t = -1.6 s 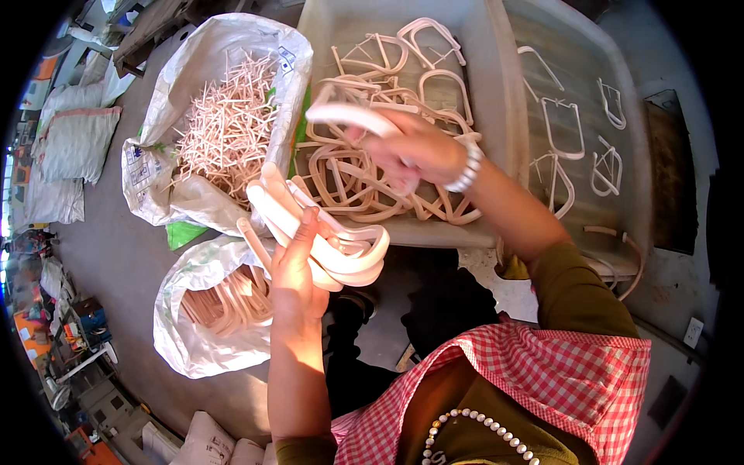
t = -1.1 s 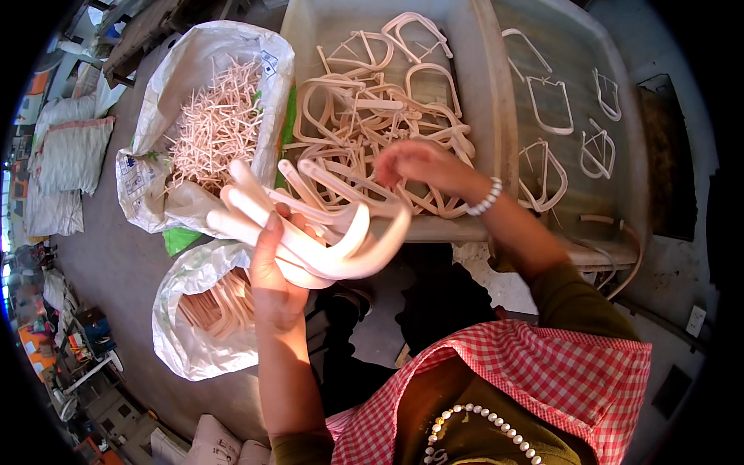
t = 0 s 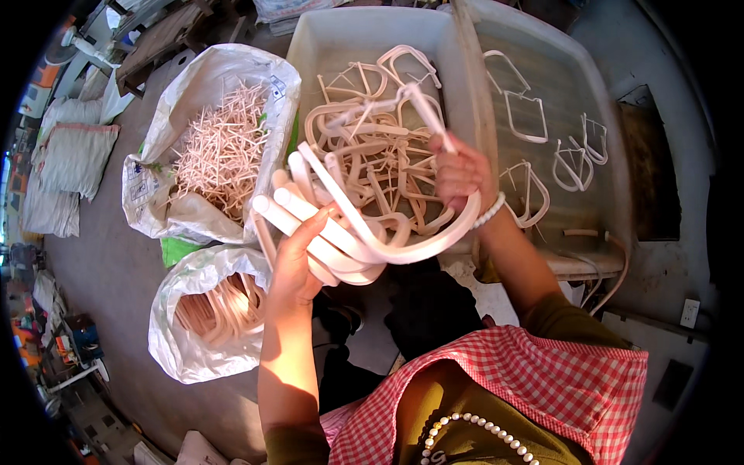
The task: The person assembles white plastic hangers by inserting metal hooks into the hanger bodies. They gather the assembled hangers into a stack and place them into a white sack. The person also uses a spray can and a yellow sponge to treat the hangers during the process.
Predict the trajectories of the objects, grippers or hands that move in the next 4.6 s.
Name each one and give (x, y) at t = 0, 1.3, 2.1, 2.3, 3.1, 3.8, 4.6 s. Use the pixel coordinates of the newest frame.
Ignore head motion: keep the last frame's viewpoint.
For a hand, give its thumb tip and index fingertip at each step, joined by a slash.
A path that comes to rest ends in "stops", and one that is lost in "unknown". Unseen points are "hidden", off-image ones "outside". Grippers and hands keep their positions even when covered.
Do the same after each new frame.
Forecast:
bunch of pale pink U-shaped plastic hangers: (325, 232) (358, 241) (292, 230) (299, 235) (310, 242) (330, 240) (328, 235)
pale pink U-shaped plastic hanger: (413, 102) hidden (405, 194) (405, 194) (372, 182) (399, 236) (388, 223)
left hand: (320, 213)/(337, 200) (381, 301)/(381, 274) (327, 254)/(315, 238) (326, 237)/(316, 225) (310, 233)/(325, 218) (285, 227)/(318, 203) (337, 236)/(340, 223)
right hand: (450, 134)/(442, 141) (405, 206)/(400, 216) (441, 136)/(447, 147) (410, 39)/(399, 45) (415, 146)/(404, 150) (442, 234)/(424, 239) (431, 256)/(420, 237)

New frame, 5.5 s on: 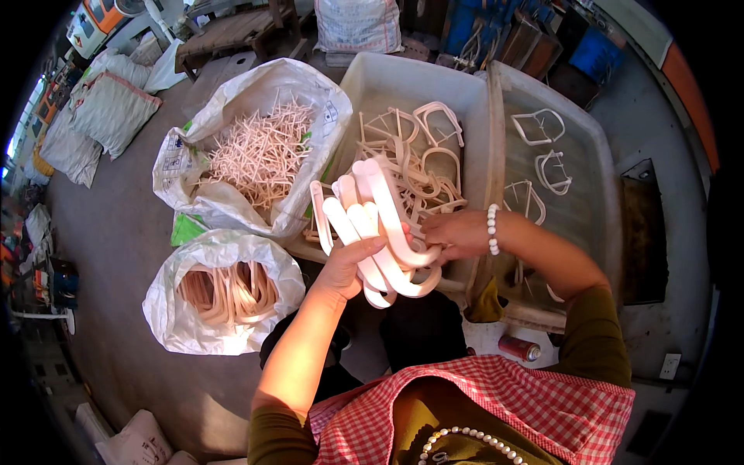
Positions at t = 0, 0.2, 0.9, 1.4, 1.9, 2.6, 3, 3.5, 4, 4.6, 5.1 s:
bunch of pale pink U-shaped plastic hangers: (372, 235) (371, 237) (356, 229) (361, 229) (364, 222) (375, 242) (378, 241) (379, 226) (390, 218) (391, 213) (392, 250)
left hand: (384, 239)/(396, 222) (399, 248)/(401, 232) (405, 251)/(408, 239) (401, 254)/(399, 246) (395, 249)/(396, 241) (397, 243)/(391, 217) (379, 244)/(381, 227) (405, 245)/(398, 224) (411, 261)/(404, 234) (303, 196)/(337, 192) (254, 217)/(343, 187)
right hand: (443, 265)/(431, 244) (433, 252)/(412, 219) (410, 268)/(394, 259) (412, 264)/(391, 257) (416, 252)/(394, 249) (381, 209)/(369, 216) (380, 241)/(371, 226) (379, 224)/(368, 209) (381, 232)/(380, 206) (462, 197)/(419, 167) (500, 176)/(462, 158)

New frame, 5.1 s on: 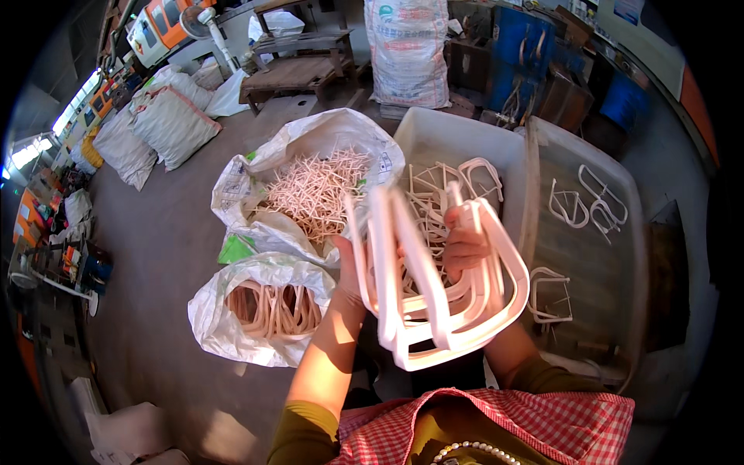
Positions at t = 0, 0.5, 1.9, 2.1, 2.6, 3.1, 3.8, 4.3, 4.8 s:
bunch of pale pink U-shaped plastic hangers: (432, 279) (431, 281) (447, 270) (456, 271) (462, 272) (461, 275) (451, 281) (458, 274) (455, 273)
red spray can: (539, 394) (539, 394) (539, 394) (539, 394) (539, 394) (539, 394) (543, 393) (572, 338) (547, 312)
left hand: (324, 241)/(398, 226) (390, 263)/(424, 234) (460, 266)/(457, 248) (467, 268)/(466, 255) (471, 268)/(471, 256) (475, 267)/(468, 253) (466, 262)/(460, 256) (473, 256)/(470, 250) (472, 260)/(468, 248)
right hand: (523, 224)/(492, 208) (470, 230)/(437, 230) (469, 280)/(468, 271) (488, 279)/(481, 277) (489, 282)/(483, 280) (555, 350)/(559, 347) (545, 389)/(562, 391) (612, 326)/(608, 301) (581, 265)/(553, 228)

